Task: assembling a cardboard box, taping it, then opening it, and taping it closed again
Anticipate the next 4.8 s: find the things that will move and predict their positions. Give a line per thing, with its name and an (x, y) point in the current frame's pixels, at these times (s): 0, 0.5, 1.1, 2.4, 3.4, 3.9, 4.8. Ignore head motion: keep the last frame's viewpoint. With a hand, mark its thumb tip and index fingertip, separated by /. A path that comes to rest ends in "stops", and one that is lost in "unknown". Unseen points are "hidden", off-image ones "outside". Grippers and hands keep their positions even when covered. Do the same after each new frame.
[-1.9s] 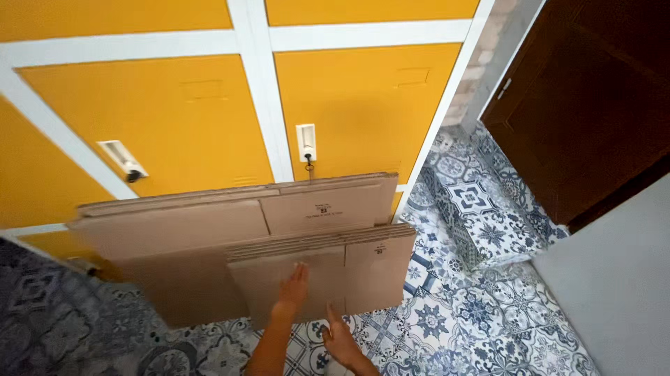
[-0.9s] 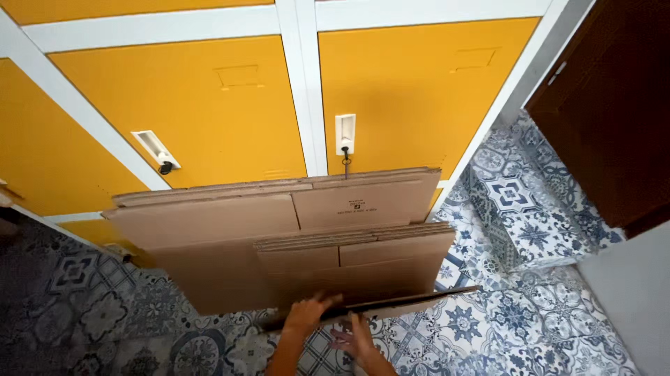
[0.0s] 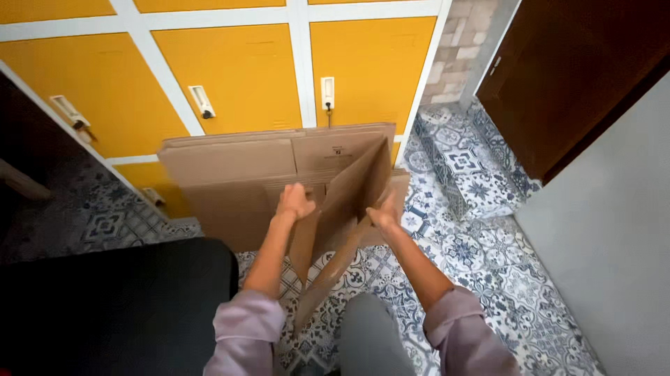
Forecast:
brown cardboard box: (340, 228) (338, 240) (291, 214) hidden hidden hidden hidden
left hand: (309, 206)/(305, 205) (301, 213)/(300, 217) (181, 162)/(192, 164) unknown
right hand: (364, 210)/(385, 195) (373, 200)/(373, 194) (349, 100)/(345, 100) unknown

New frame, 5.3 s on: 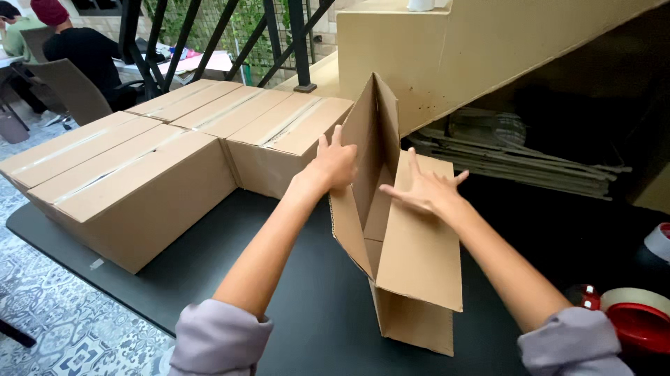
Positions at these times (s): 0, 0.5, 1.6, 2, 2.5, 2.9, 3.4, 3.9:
brown cardboard box: (393, 225) (382, 226) (409, 221) (421, 221) (415, 211) (422, 218) (425, 214) (421, 202)
left hand: (353, 168)/(353, 156) (354, 196)/(346, 172) (384, 204)/(374, 219) (377, 208)/(370, 229) (377, 214)/(370, 233) (398, 229)/(385, 247) (434, 253)/(456, 238) (387, 211)/(375, 230)
right hand: (381, 183)/(411, 153) (394, 195)/(397, 190) (438, 194)/(439, 204) (474, 195)/(472, 207) (458, 223)/(452, 240) (487, 231)/(485, 257) (496, 227)/(497, 257) (489, 216)/(485, 245)

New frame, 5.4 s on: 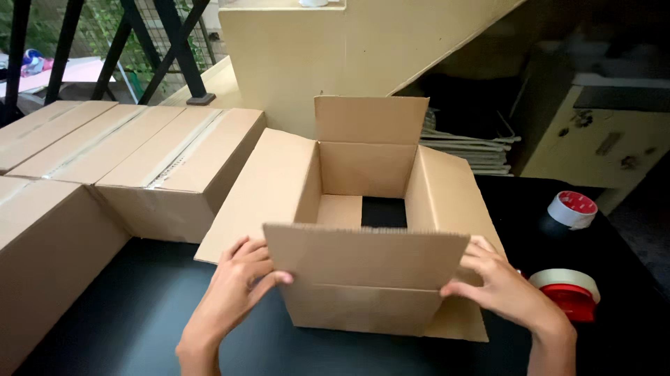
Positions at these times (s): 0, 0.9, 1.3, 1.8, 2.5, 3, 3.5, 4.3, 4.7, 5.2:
brown cardboard box: (361, 230) (369, 230) (379, 227) (378, 227) (378, 227) (377, 227) (375, 228) (378, 231) (374, 235) (374, 235)
left hand: (289, 278)/(285, 285) (298, 262)/(283, 271) (308, 258)/(293, 264) (315, 258)/(308, 236) (369, 287)/(379, 254) (370, 287)/(379, 254) (369, 288)/(381, 257) (351, 307)/(380, 273) (371, 301)/(379, 272) (370, 301)/(380, 274)
right hand: (440, 291)/(437, 288) (439, 267)/(448, 289) (433, 265)/(458, 216) (383, 281)/(389, 230) (395, 267)/(387, 234) (394, 266)/(387, 234) (399, 269)/(390, 239) (385, 302)/(390, 269) (392, 294)/(389, 265) (411, 142)/(405, 102)

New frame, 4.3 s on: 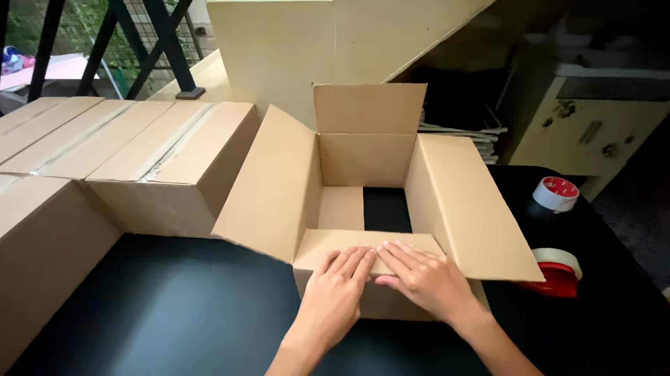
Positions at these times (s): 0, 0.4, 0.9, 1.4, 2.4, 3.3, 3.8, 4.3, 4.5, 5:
brown cardboard box: (371, 214) (367, 218) (366, 217) (369, 219) (373, 222) (378, 229) (378, 226) (371, 226) stops
left hand: (346, 287)/(373, 253) (365, 280)/(372, 252) (364, 280)/(373, 254) (362, 281)/(373, 258) (270, 225)/(219, 194) (358, 268)/(368, 248) (374, 284)/(365, 246) (372, 283)/(363, 245) (372, 282)/(363, 246) (412, 296)/(394, 255)
right hand: (378, 281)/(383, 250) (385, 273)/(381, 246) (401, 129)/(394, 89) (385, 178)/(383, 161) (415, 182)/(383, 164) (443, 166)/(459, 151) (474, 132)/(463, 125) (362, 185)/(358, 166) (362, 181)/(359, 164) (360, 178)/(356, 163)

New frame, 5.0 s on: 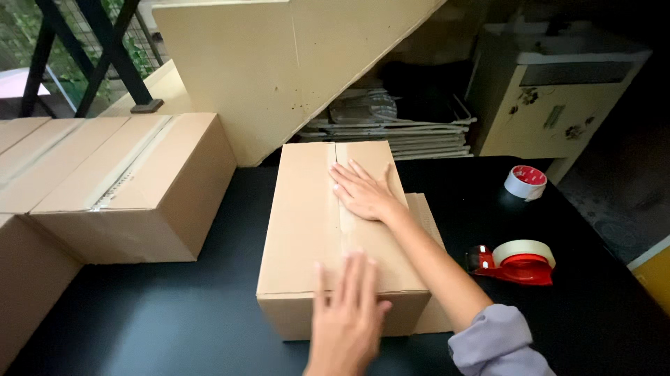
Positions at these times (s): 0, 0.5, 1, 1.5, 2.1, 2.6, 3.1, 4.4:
brown cardboard box: (343, 236) (318, 246) (291, 249) (301, 247) (331, 253) (345, 246) (361, 248) (378, 248)
left hand: (393, 305)/(371, 265) (387, 306)/(375, 299) (294, 325)/(279, 276) (226, 325)/(243, 275) (257, 303)/(255, 270) (241, 256)/(259, 246) (256, 261)/(247, 221) (322, 256)/(321, 222)
right hand: (332, 186)/(328, 169) (325, 190)/(321, 175) (315, 202)/(305, 190) (319, 215)/(319, 200) (352, 259)/(356, 226) (422, 231)/(417, 207) (453, 230)/(436, 211) (570, 275)/(529, 223)

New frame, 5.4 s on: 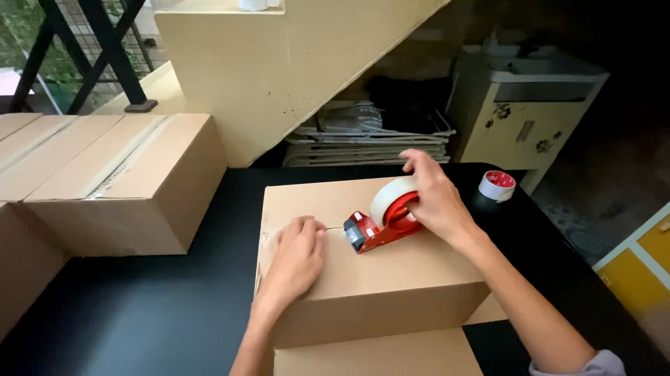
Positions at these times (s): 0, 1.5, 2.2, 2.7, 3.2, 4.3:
red tape dispenser with clear tape: (387, 215) (389, 213) (387, 212) (383, 204) (321, 199) (310, 215)
left hand: (318, 235)/(324, 230) (341, 223)/(341, 240) (343, 227)/(342, 235) (330, 210)/(334, 221) (271, 211)/(270, 220) (257, 227)/(259, 237)
right hand: (414, 206)/(403, 171) (395, 203)/(402, 190) (405, 208)/(407, 170) (408, 183)/(391, 158) (331, 186)/(331, 129) (329, 217)/(303, 172)

